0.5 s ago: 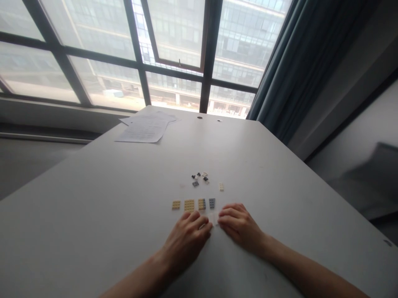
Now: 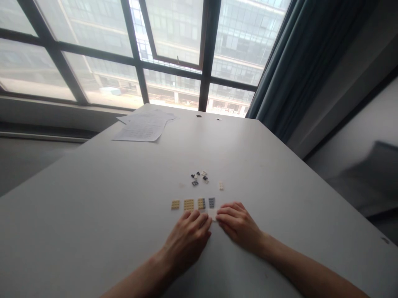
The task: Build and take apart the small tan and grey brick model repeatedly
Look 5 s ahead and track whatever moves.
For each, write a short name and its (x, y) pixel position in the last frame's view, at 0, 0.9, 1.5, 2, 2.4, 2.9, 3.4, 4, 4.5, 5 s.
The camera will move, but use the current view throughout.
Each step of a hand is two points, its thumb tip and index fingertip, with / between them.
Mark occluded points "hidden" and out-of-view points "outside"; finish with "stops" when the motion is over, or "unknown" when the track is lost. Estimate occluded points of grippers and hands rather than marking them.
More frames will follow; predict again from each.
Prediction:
cream studded plate: (221, 186) (221, 185) (229, 179) (225, 183) hidden hidden hidden (225, 184) stops
narrow white plate: hidden hidden hidden hidden hidden hidden (209, 176) (218, 197) (217, 202) (217, 202)
left hand: (209, 231)/(212, 227) (178, 178)/(180, 176) (177, 182)/(179, 180) (179, 183)/(180, 182) (180, 185)/(181, 184) (180, 185)/(181, 184) (181, 185)/(182, 184) (213, 220)/(215, 202) stops
right hand: (221, 223)/(216, 220) (223, 188)/(219, 182) (234, 179)/(229, 180) (224, 184)/(222, 179) (206, 179)/(201, 179) (209, 182)/(203, 176) (209, 180)/(207, 176) (221, 204)/(218, 198) (220, 203)/(218, 203) (220, 203)/(218, 204)

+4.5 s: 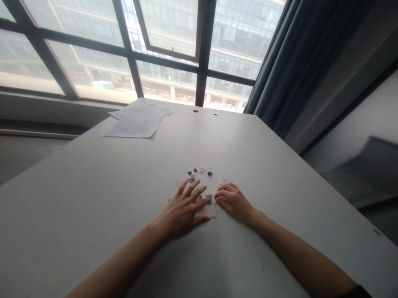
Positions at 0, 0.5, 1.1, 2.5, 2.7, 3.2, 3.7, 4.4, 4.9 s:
cream studded plate: (222, 181) (222, 181) (221, 183) (217, 199) stops
tiny white brick: hidden hidden hidden hidden hidden (193, 175) (192, 174) (224, 183) (222, 189)
left hand: (208, 217)/(211, 200) (208, 217)/(211, 199) (186, 184)/(187, 177) (207, 221)/(211, 204) (203, 216)/(209, 200) (177, 181)/(178, 178) (176, 182)/(177, 179) stops
right hand: (217, 200)/(215, 200) (217, 200)/(215, 201) (224, 186)/(221, 180) (222, 202)/(217, 199) (222, 202)/(216, 197) (210, 180)/(207, 174) (191, 174)/(191, 174) (226, 186)/(224, 185) (225, 191)/(221, 190)

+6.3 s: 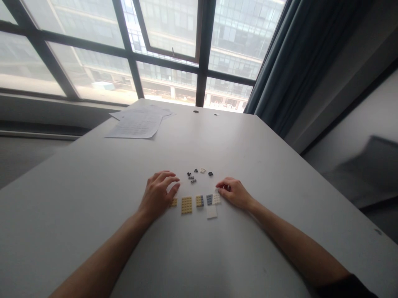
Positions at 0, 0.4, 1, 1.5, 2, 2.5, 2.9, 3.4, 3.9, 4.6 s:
small cream brick: (203, 171) (203, 171) (203, 171) (202, 171) (215, 186) stops
left hand: (177, 184)/(178, 182) (178, 184)/(179, 182) (178, 184)/(178, 182) (178, 184)/(178, 182) (178, 184)/(179, 183) (178, 184)/(179, 183) (176, 185)/(179, 183) (188, 178)/(192, 177) (184, 177)/(187, 175) (189, 184)/(190, 182)
right hand: (219, 189)/(216, 188) (218, 190)/(216, 191) (217, 180)/(214, 179) (204, 172)/(202, 171) (217, 186)/(215, 187) (216, 186)/(215, 187) (220, 178)/(219, 179) (193, 181)/(196, 179) (197, 179)/(196, 179) (196, 181)/(193, 180)

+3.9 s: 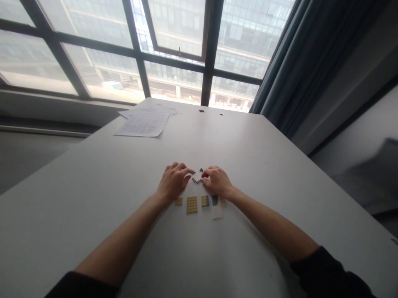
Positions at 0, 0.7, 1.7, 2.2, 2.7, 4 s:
small grey brick: (200, 180) (199, 182) (205, 185) (208, 186) (215, 190) (216, 191)
small grey brick: (194, 180) (196, 182) (200, 184) (206, 186) (212, 190) (213, 191)
left hand: (190, 176)/(193, 174) (195, 183)/(196, 181) (197, 179)/(200, 179) (204, 183)/(206, 184) (210, 185)/(212, 188) (201, 171)/(199, 168)
right hand: (203, 179)/(202, 178) (202, 180)/(199, 179) (207, 182)/(205, 181) (209, 184)/(207, 183) (216, 186)/(213, 188) (219, 174)/(212, 173)

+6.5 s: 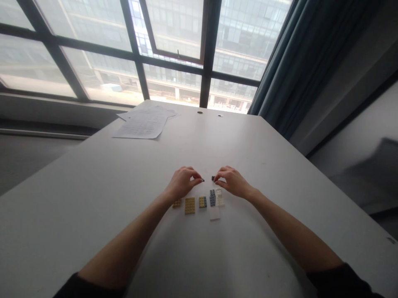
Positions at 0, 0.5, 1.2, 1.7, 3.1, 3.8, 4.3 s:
small black brick: (203, 180) (209, 185) stops
left hand: (203, 180)/(202, 181) (207, 184)/(207, 186) (207, 186)/(207, 188) (208, 186)/(208, 188) (179, 178)/(179, 181) (179, 178)/(179, 177) (178, 195)/(180, 184)
right hand: (216, 181)/(215, 182) (213, 184)/(213, 185) (214, 184)/(214, 185) (213, 184)/(215, 185) (214, 179)/(212, 178) (224, 183)/(221, 179) (204, 231)/(210, 201)

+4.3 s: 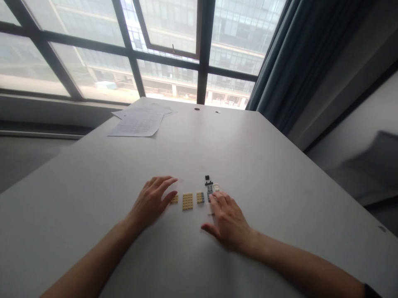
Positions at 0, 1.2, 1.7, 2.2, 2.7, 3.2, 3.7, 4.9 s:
tan and grey brick block: (200, 198) (200, 198) (200, 198) (200, 198) (200, 198) (200, 198) (200, 197) (248, 194)
grey studded plate: (210, 197) (250, 184) stops
smooth white tile: (210, 209) (210, 209) (215, 208) (257, 195) (257, 195) (257, 196) (257, 195) hidden
smooth white tile: (215, 208) (215, 208) (220, 208) (261, 193) (261, 193) (261, 195) (261, 195) hidden
left hand: (176, 192)/(177, 181) (176, 195)/(179, 187) (176, 196)/(179, 190) (176, 197)/(178, 193) (176, 196)/(179, 193) (176, 196)/(178, 189) (180, 244)/(187, 202) (256, 235)/(248, 198)
right hand: (202, 226)/(207, 197) (252, 198)/(249, 186) (214, 247)/(214, 214) (259, 208)/(254, 196) (259, 208)/(255, 194) (259, 208)/(256, 195) (194, 230)/(197, 200) (251, 214)/(247, 196)

